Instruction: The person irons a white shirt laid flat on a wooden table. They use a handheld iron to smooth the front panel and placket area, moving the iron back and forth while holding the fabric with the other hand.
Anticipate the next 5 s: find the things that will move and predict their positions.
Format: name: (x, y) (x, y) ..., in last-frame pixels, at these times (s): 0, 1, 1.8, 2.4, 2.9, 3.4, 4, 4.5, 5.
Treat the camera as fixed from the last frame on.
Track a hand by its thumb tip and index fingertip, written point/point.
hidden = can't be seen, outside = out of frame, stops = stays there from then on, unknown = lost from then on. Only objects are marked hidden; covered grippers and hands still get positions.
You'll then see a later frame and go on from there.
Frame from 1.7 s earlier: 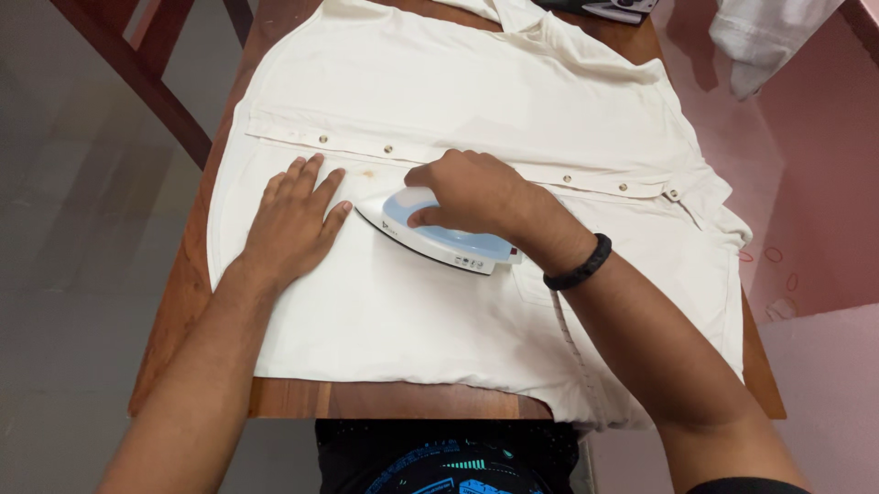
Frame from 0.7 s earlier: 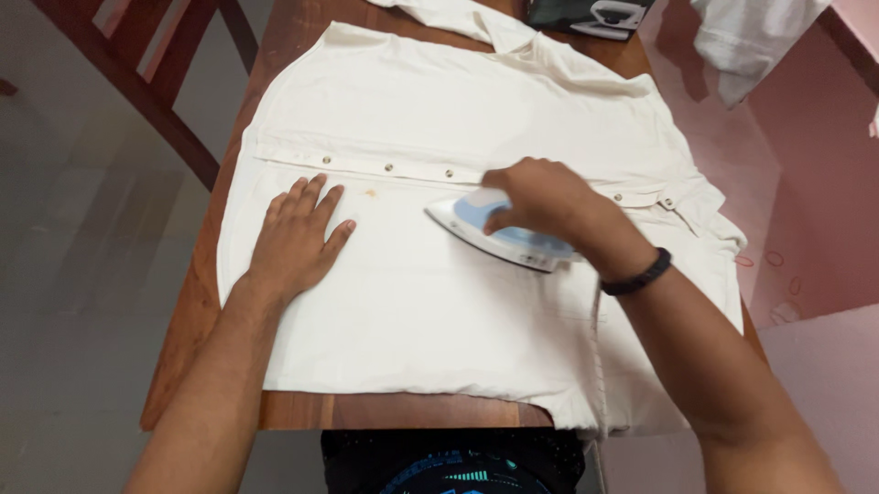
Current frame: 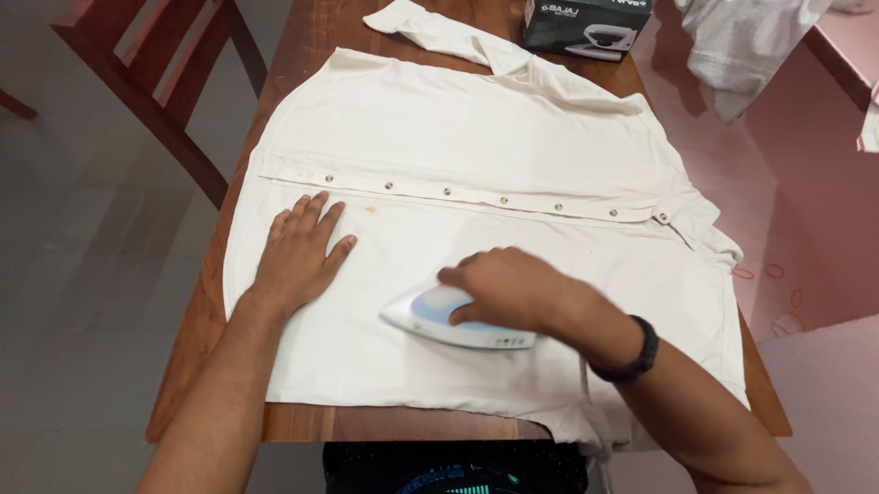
white and blue iron: (461, 318) (426, 330) (419, 301) (448, 268) (501, 270) (575, 270) (590, 281) (604, 280) (664, 277)
left hand: (351, 240)/(335, 206) (341, 235)/(336, 204) (331, 231)/(336, 206) (343, 237)/(334, 206) (350, 240)/(333, 202) (351, 244)/(326, 203) stops
right hand: (454, 324)/(448, 287) (417, 345)/(433, 303) (404, 306)/(422, 269) (434, 267)/(451, 238) (485, 265)/(497, 233) (560, 269)/(579, 243) (576, 286)/(594, 255) (585, 268)/(617, 258) (643, 259)/(679, 256)

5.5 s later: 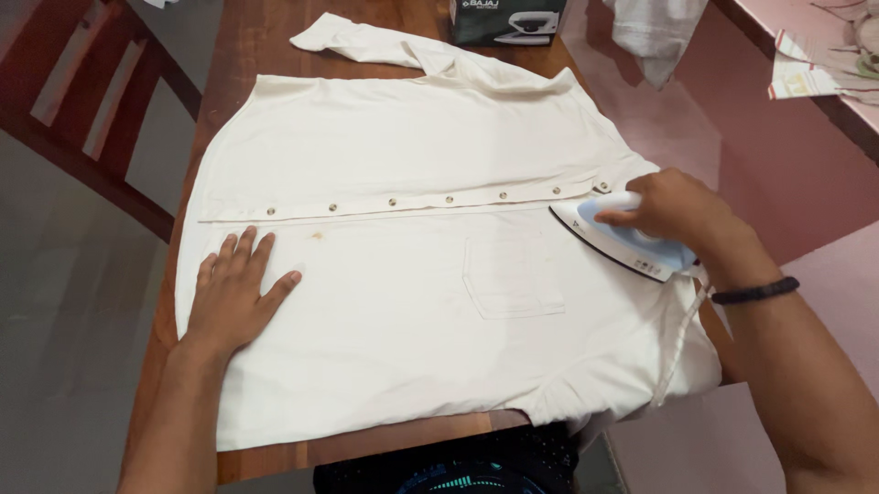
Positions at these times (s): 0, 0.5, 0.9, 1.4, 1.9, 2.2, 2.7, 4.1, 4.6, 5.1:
white and blue iron: (625, 235) (570, 225) (385, 256) (380, 354) (419, 394) (496, 349) (642, 299) (651, 245) (675, 246) (494, 280)
left hand: (296, 275)/(267, 237) (284, 266)/(260, 238) (266, 262)/(258, 234) (265, 263)/(256, 233) (270, 266)/(260, 225) (395, 334)/(370, 277) (412, 353)/(371, 284) (297, 278)/(259, 236) (298, 280)/(255, 236) (280, 241)/(271, 229)
right hand: (600, 221)/(637, 208) (547, 221)/(550, 185) (360, 257)/(354, 218) (362, 372)/(348, 331) (412, 414)/(387, 358) (478, 325)/(468, 284) (633, 268)/(632, 237) (640, 217)/(643, 197) (660, 219)/(665, 197) (478, 258)/(471, 211)

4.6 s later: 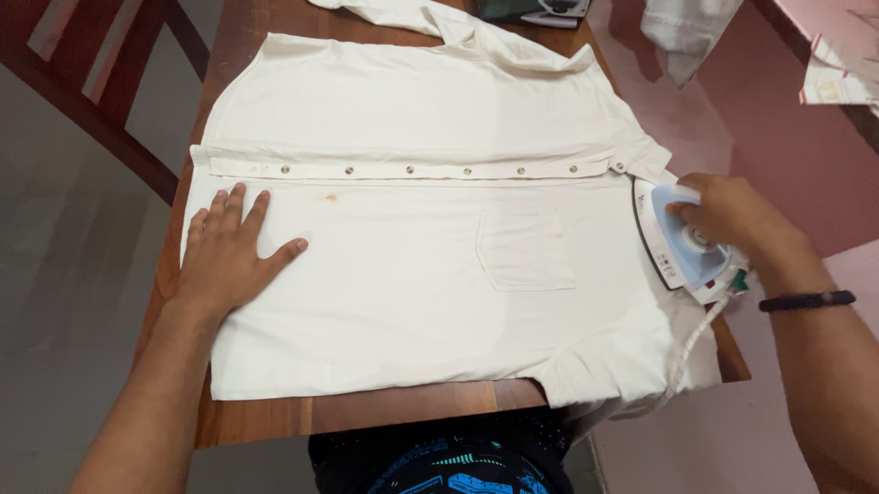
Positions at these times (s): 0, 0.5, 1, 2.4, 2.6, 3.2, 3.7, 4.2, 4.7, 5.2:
white and blue iron: (684, 239) (505, 257) (375, 265) (446, 279) (447, 281) (579, 269) (546, 283) stops
left hand: (302, 245)/(260, 197) (286, 203)/(277, 190) (301, 214)/(305, 195) (355, 316)/(323, 283) (383, 246)/(376, 214) (402, 260)/(375, 215) (400, 261)/(373, 216) (303, 228)/(259, 193) (254, 190)/(241, 164) (242, 176)/(242, 174)
right hand: (672, 210)/(679, 188) (488, 232)/(484, 186) (346, 224)/(349, 218) (416, 251)/(423, 232) (416, 252)/(421, 229) (558, 239)/(560, 209) (547, 266)/(538, 237) (586, 229)/(596, 191) (599, 173)/(603, 156) (612, 155)/(611, 156)

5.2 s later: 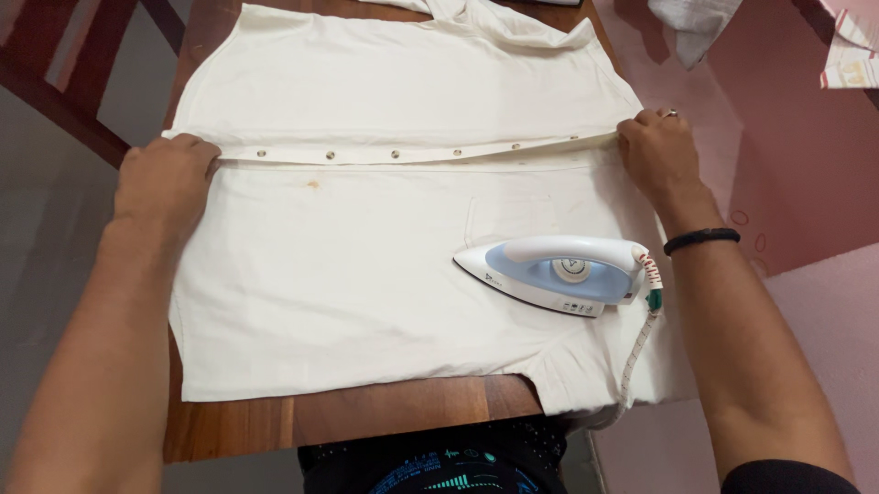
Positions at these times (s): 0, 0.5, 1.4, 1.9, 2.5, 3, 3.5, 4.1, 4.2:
white and blue iron: (549, 273) (549, 273) (506, 268) (390, 294) (409, 361) (424, 361) (519, 331) (527, 314) (541, 306)
white button-up shirt: (426, 192) (427, 197) (426, 210) stops
left hand: (213, 161)/(213, 158) (194, 168)/(199, 165) (289, 361)/(263, 317) (286, 252)/(296, 232) (347, 266)/(334, 216) (346, 267)/(332, 217) (362, 293)/(355, 246) (407, 350)/(397, 296) (407, 350)/(396, 295)
right hand: (624, 139)/(623, 140) (628, 156)/(629, 159) (515, 266)/(504, 229) (384, 297)/(368, 258) (419, 376)/(390, 335) (437, 379)/(407, 337) (542, 348)/(502, 306) (531, 320)/(539, 281) (537, 307)/(549, 273)

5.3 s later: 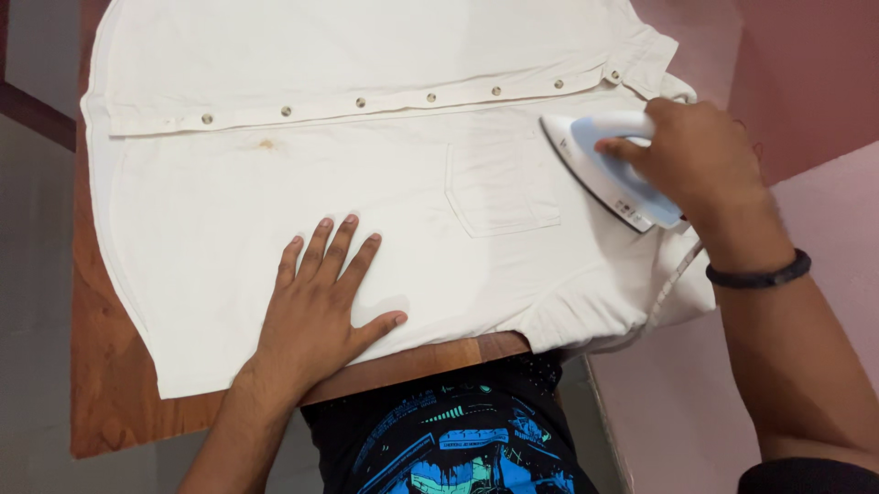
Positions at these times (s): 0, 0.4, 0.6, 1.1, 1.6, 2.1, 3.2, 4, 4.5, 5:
white and blue iron: (614, 170) (624, 151) (623, 150) (407, 168) (300, 162) (310, 161) (364, 292) (368, 284) (370, 273) (408, 262)
left hand: (403, 315)/(372, 238) (401, 318)/(370, 237) (401, 317)/(368, 237) (221, 191)/(188, 153) (198, 182)/(167, 139) (205, 183)/(161, 139) (197, 182)/(158, 138) stops
right hand: (597, 148)/(650, 144) (608, 119)/(655, 125) (606, 128)/(653, 122) (387, 162)/(419, 120) (276, 164)/(299, 120) (285, 168)/(302, 115) (360, 309)/(380, 255) (363, 305)/(394, 256) (358, 285)/(390, 242) (395, 269)/(432, 232)

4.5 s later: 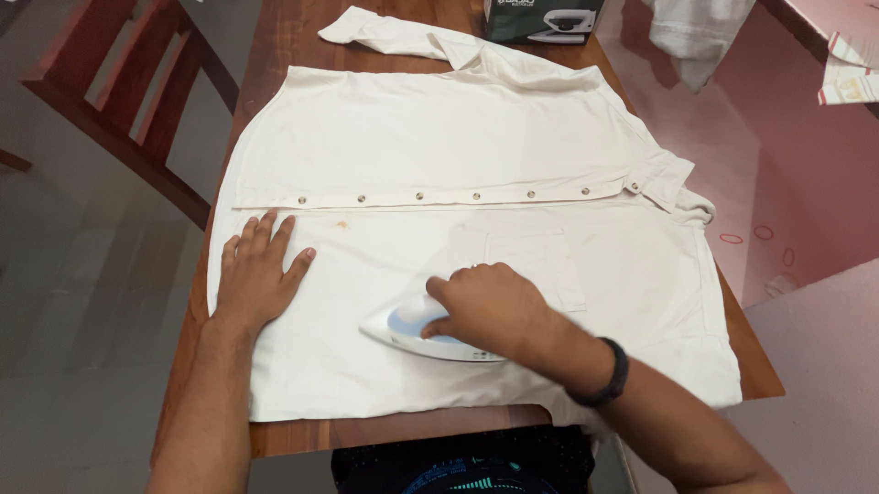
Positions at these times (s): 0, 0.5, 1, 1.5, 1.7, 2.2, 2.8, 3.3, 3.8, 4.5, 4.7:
white and blue iron: (435, 331) (467, 324) (470, 323) (492, 317) (514, 296) (551, 287) (561, 284) (584, 284) (613, 262) (639, 221) (544, 154)
right hand: (426, 339)/(453, 308) (456, 329)/(488, 302) (461, 334)/(489, 302) (487, 327)/(508, 293) (502, 299)/(528, 273) (545, 288)/(572, 263) (551, 280)/(578, 254) (577, 284)/(607, 261) (596, 248)/(634, 241) (633, 210)/(650, 185) (546, 148)/(562, 122)

